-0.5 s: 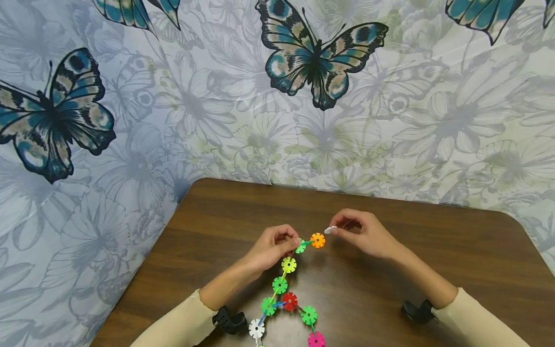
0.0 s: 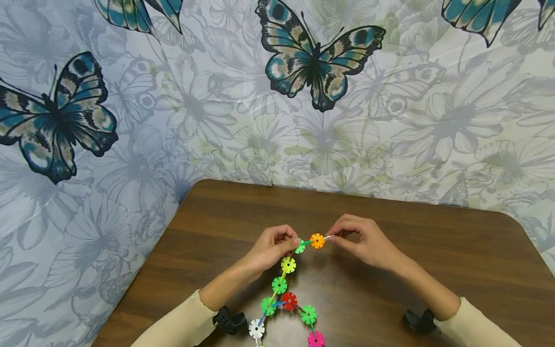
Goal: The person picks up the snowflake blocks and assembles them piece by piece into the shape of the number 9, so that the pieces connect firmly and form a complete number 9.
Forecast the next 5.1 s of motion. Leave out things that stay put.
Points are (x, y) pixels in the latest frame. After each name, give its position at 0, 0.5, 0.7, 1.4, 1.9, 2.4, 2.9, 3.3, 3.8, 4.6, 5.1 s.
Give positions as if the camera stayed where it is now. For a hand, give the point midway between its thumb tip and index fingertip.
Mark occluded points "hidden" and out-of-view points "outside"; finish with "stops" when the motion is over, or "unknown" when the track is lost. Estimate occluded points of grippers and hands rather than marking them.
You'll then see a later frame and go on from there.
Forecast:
white snowflake block: (329, 237) (331, 241) (331, 242) (331, 236) (325, 233) (332, 237) (353, 277) (373, 317) (345, 346) (322, 345) (324, 344)
multicolored snowflake block assembly: (279, 285) (281, 288) (282, 288) (281, 283) (278, 282) (281, 285) (306, 274) (336, 250) (362, 265) (360, 283) (363, 285)
left hand: (292, 243) (296, 247) (297, 247) (293, 242) (289, 239) (293, 242) (284, 246) (276, 241) (304, 219) (315, 233) (309, 236)
right hand: (322, 239) (325, 243) (325, 244) (326, 233) (297, 304) (262, 306) (278, 274) (311, 236) (342, 234) (355, 249) (357, 251)

